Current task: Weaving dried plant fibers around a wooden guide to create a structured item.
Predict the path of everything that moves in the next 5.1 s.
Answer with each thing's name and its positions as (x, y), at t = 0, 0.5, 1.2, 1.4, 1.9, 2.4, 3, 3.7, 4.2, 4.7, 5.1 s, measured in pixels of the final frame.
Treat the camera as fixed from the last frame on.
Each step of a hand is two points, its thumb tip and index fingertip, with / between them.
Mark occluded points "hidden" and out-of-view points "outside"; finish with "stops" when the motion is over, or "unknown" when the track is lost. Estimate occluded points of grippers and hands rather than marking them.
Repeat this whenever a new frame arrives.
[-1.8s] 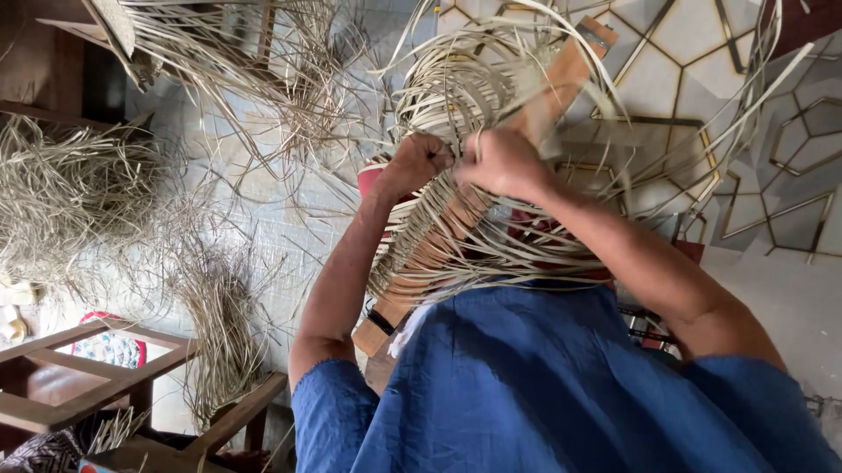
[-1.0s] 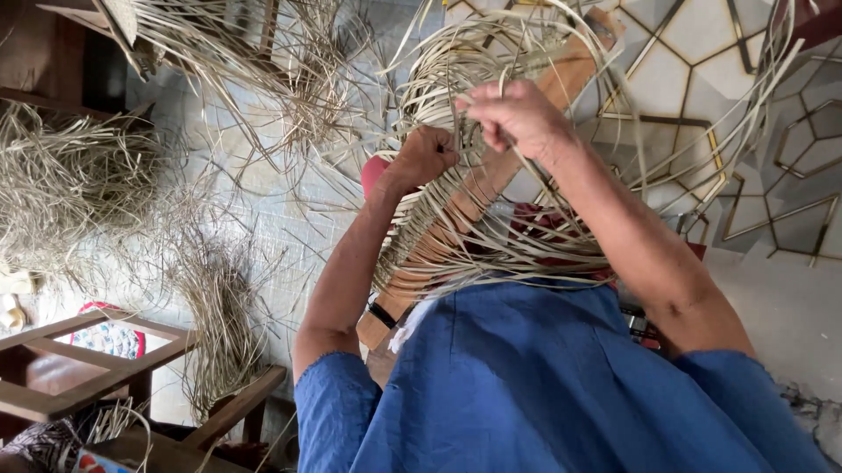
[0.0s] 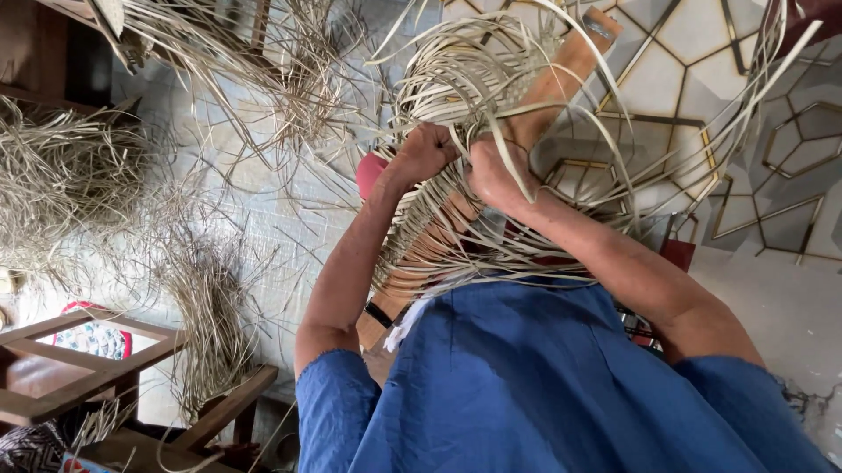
left hand: (457, 154)/(445, 160) (458, 153)/(446, 157) (458, 145)/(446, 159) (464, 142)/(442, 157) (463, 154)/(443, 159) (464, 154)/(446, 156) (467, 151)/(454, 158) (472, 149)/(461, 156) (472, 149)/(455, 147) (476, 148)/(471, 140) (432, 41)/(439, 47)
right hand: (473, 168)/(482, 170) (474, 153)/(477, 151) (478, 140)/(491, 142) (462, 158)/(487, 155) (499, 151)/(504, 151) (489, 130)/(484, 123) (484, 133)/(477, 131) (553, 94)/(563, 81) (687, 102)/(694, 113) (499, 203)/(511, 162) (520, 237)/(522, 224)

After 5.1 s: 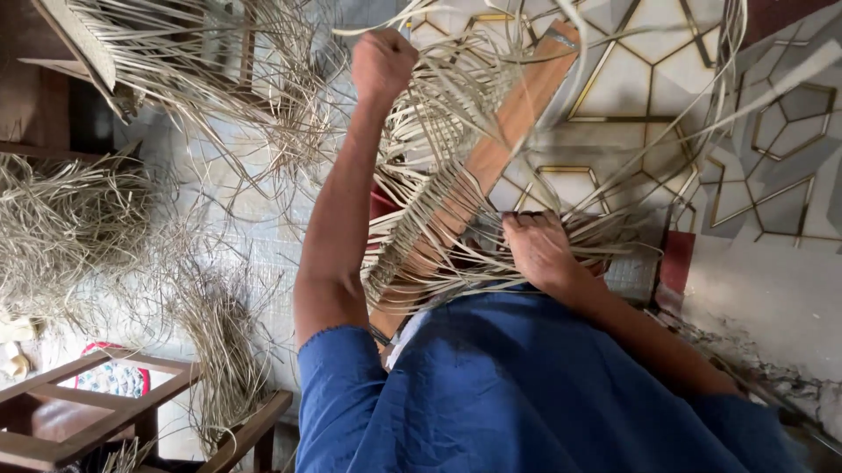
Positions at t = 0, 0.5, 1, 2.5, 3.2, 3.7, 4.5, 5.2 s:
woven piece of dried fibers: (454, 158) (451, 152) (438, 151) (449, 145) (454, 152) (445, 160) (407, 170) (435, 160)
left hand: (405, 54)/(413, 59) (463, 79)/(460, 72) (483, 156)/(500, 147) (488, 131)/(486, 125) (506, 132)/(483, 54) outside (354, 205)/(358, 194) (509, 237)/(506, 199)
right hand: (510, 235)/(512, 222) (525, 199)/(505, 182) (785, 90)/(729, 81) (528, 120)/(521, 137) (634, 82)/(609, 90) (755, 18)/(724, 1) (458, 238)/(472, 205) (523, 247)/(527, 236)

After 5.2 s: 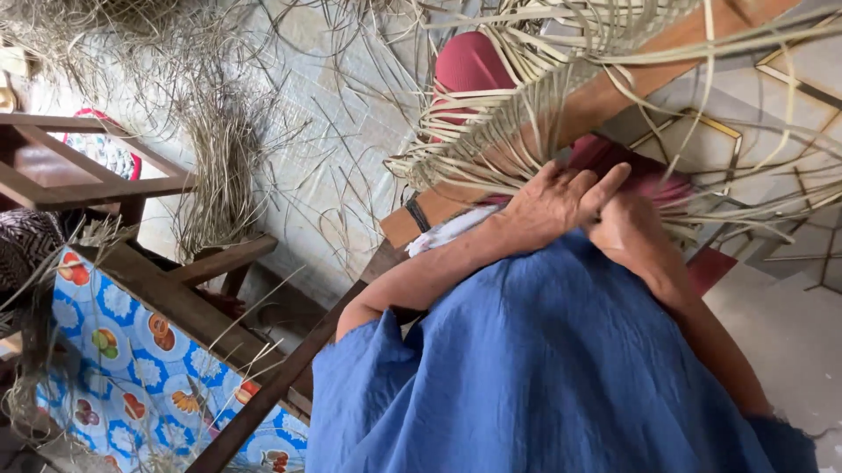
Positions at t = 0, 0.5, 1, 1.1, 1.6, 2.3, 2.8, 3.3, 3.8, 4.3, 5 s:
long wooden guide: (572, 118) (572, 118) (572, 118) (572, 118) (572, 118) (572, 118) (530, 144) (560, 110) (560, 110) (590, 96) (601, 97)
woven piece of dried fibers: (546, 89) (536, 97) (576, 80) (547, 81) (551, 94) (556, 84) (518, 98) (537, 62) (559, 52) (566, 60) (576, 63)
left hand: (598, 208)/(618, 165) (512, 207)/(526, 179) (380, 214)/(377, 190) (312, 208)/(311, 187) (252, 203)/(247, 205) (340, 140)/(333, 128) (511, 86)/(513, 82) (547, 81)/(514, 96) (562, 76)/(532, 90) (562, 85)/(530, 88) (576, 90)/(535, 87)

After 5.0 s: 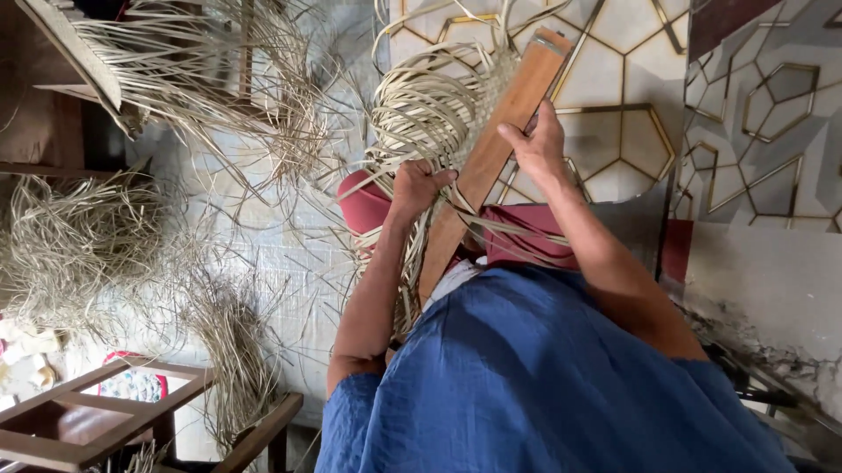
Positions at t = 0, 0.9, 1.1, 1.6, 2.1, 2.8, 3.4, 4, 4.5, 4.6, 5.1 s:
long wooden guide: (478, 176) (466, 201) stops
woven piece of dried fibers: (450, 155) (454, 157) (455, 157) (455, 159) (447, 172) (455, 165) (445, 166) stops
left hand: (458, 177)/(424, 188) (461, 167)/(455, 163) (458, 167)/(442, 173) (450, 161)/(449, 169) (102, 263)/(103, 249) (447, 171)/(436, 176) (433, 171)/(434, 176) (433, 181)/(434, 178) (430, 171)/(432, 174) stops
right hand: (502, 123)/(533, 99) (466, 160)/(469, 155) (465, 169)/(472, 157) (469, 170)/(466, 160) (467, 175)/(463, 166) (476, 196)/(466, 190) (462, 144)/(449, 132) (412, 141)/(421, 128) (497, 70)/(490, 51) (459, 136)/(449, 129) (454, 119)/(456, 116)

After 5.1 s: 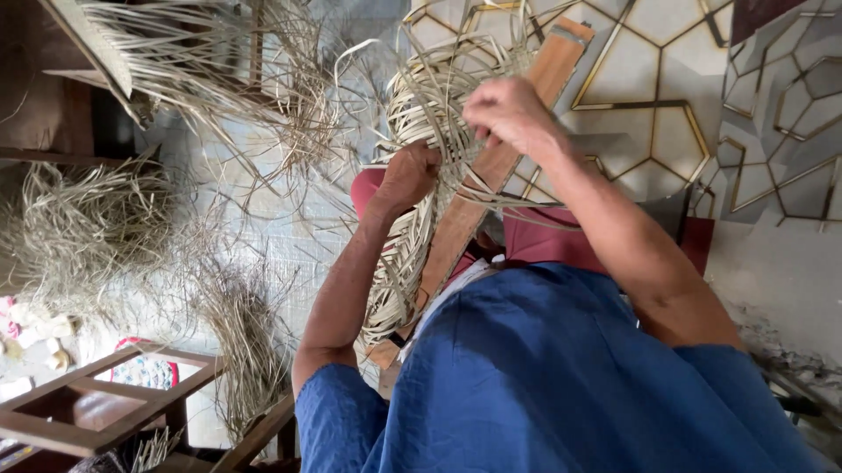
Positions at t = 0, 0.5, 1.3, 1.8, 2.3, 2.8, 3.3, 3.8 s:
left hand: (433, 169)/(435, 171) (436, 170)/(437, 174) (447, 167)/(447, 169) (449, 171)/(442, 174) (448, 167)/(441, 177) stops
right hand: (463, 114)/(465, 111) (440, 139)/(446, 134) (463, 174)/(471, 180) (456, 114)/(455, 116) (449, 140)/(452, 137) (458, 155)/(454, 151) (460, 170)/(473, 174) (482, 182)/(488, 179)

